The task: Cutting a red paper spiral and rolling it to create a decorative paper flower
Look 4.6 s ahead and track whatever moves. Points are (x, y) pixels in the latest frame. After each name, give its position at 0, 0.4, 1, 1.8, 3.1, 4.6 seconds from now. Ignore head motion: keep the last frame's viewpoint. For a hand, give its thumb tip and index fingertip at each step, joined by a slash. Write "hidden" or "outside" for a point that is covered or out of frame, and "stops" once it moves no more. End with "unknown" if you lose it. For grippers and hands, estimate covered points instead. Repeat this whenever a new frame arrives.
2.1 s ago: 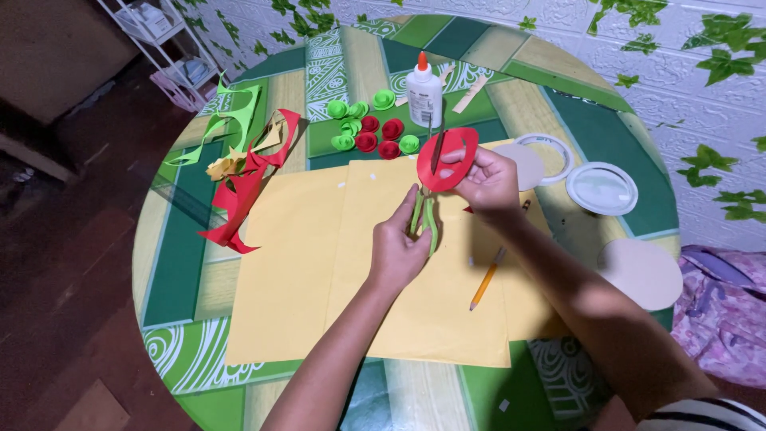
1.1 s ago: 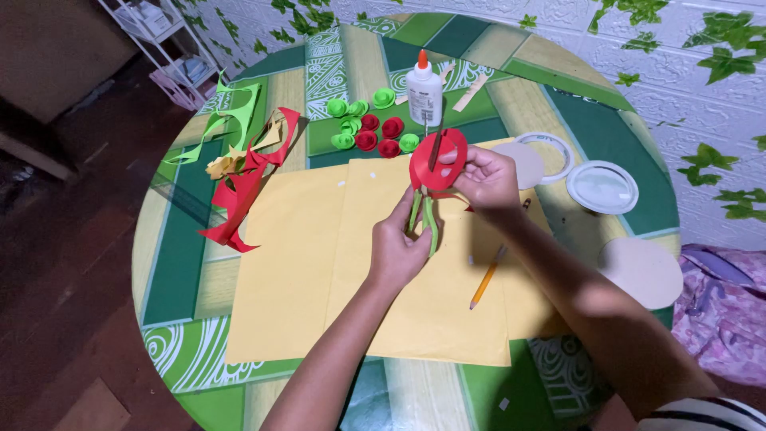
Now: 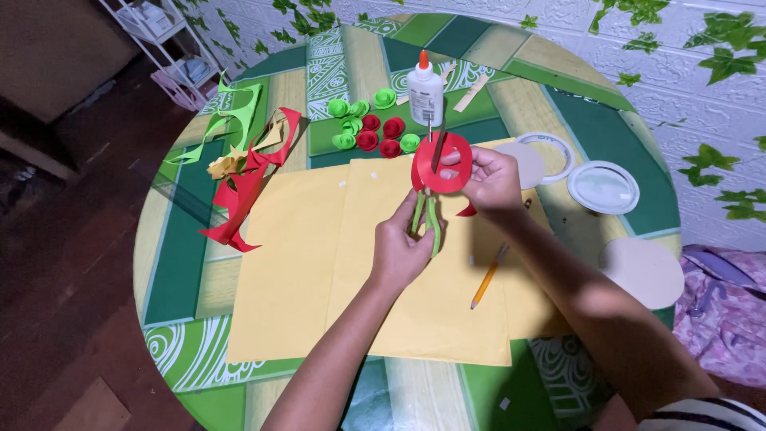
right hand: (441, 170)/(448, 157) (445, 164)/(451, 152) (449, 163)/(456, 143) (452, 160)/(476, 113) (441, 173)/(469, 112) (446, 173)/(472, 107)

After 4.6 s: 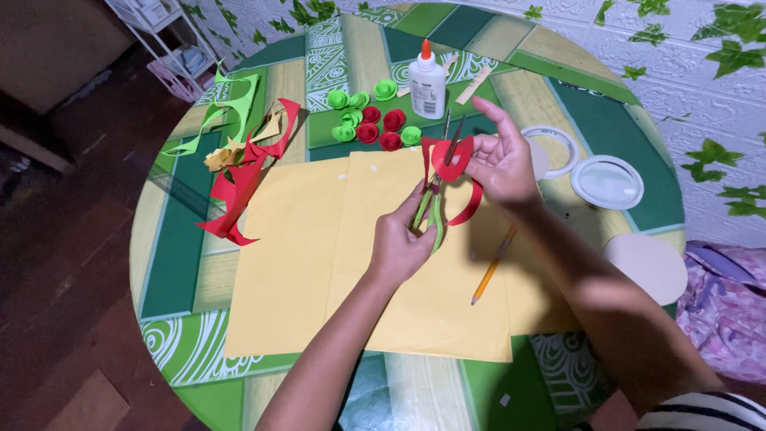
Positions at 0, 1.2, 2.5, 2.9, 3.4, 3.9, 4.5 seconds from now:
green-handled scissors: (434, 188) (438, 189) (438, 187) (438, 197) (449, 201) (456, 207) (454, 207)
left hand: (434, 224)/(427, 186) (432, 224)/(433, 196) (433, 229)/(428, 187) (449, 220)/(442, 209) (464, 212)/(471, 220) (470, 214)/(487, 222) (467, 218)/(469, 226)
right hand: (449, 165)/(477, 98) (446, 167)/(478, 98) (461, 155)/(487, 91) (468, 151)/(483, 101) (464, 148)/(473, 124) (466, 149)/(476, 118) (463, 155)/(471, 151)

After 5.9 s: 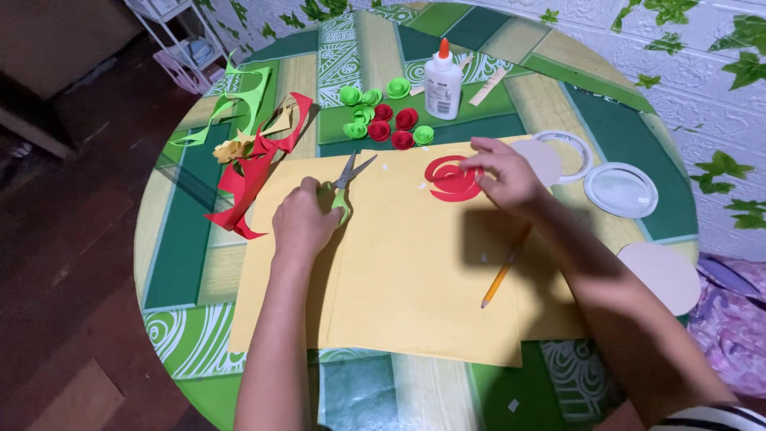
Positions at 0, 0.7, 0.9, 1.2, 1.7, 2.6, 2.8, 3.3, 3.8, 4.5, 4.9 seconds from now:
red paper spiral: (454, 178) (464, 178) (464, 183) (467, 185) (466, 185) (459, 187) (453, 186) (470, 151) (458, 159) (446, 194) (444, 207)
left hand: (339, 215)/(318, 192) (330, 203)/(321, 190) (349, 199)/(341, 188) (362, 202)/(357, 188) (439, 203)/(438, 186) (435, 216)/(440, 197) (434, 215)/(440, 193) (434, 204)/(427, 168) (430, 179)/(428, 162) (411, 170)/(410, 156) (421, 195)/(422, 187)
right hand: (480, 178)/(464, 163) (498, 159)/(477, 149) (482, 151)/(472, 157) (489, 166)/(474, 150) (488, 170)/(482, 159) (470, 181)/(472, 163) (460, 194)/(463, 156) (475, 155)/(468, 142) (491, 128)/(446, 147) (459, 188)/(451, 192) (459, 192)/(454, 187)

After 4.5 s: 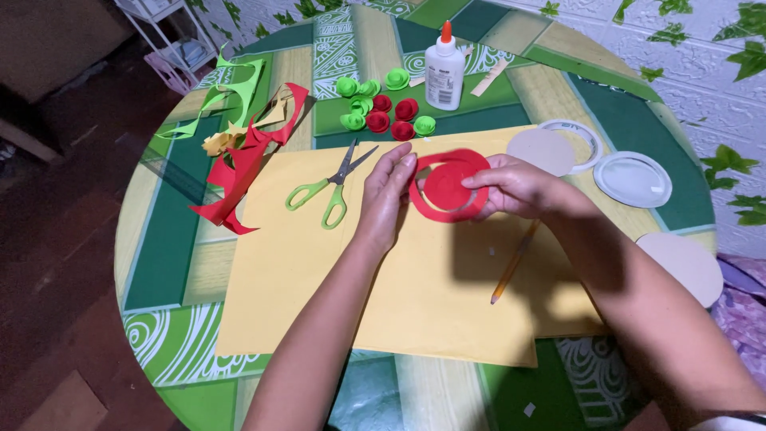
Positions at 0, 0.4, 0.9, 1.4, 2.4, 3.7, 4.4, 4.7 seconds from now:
red paper spiral: (450, 186) (446, 200) (452, 196) (454, 198) stops
left hand: (413, 158)/(411, 146) (422, 188)/(424, 179) (425, 190)/(434, 159) (433, 197)/(447, 176) (443, 195)/(440, 192) (441, 192)/(436, 185) (446, 192)/(441, 185) (441, 188)/(442, 176)
right hand: (464, 180)/(454, 185) (463, 185)/(457, 180) (464, 170)/(460, 169) (455, 177)/(452, 172) (449, 175)/(449, 166) (460, 189)/(454, 183) (448, 184)/(454, 179) (452, 175)/(458, 165)

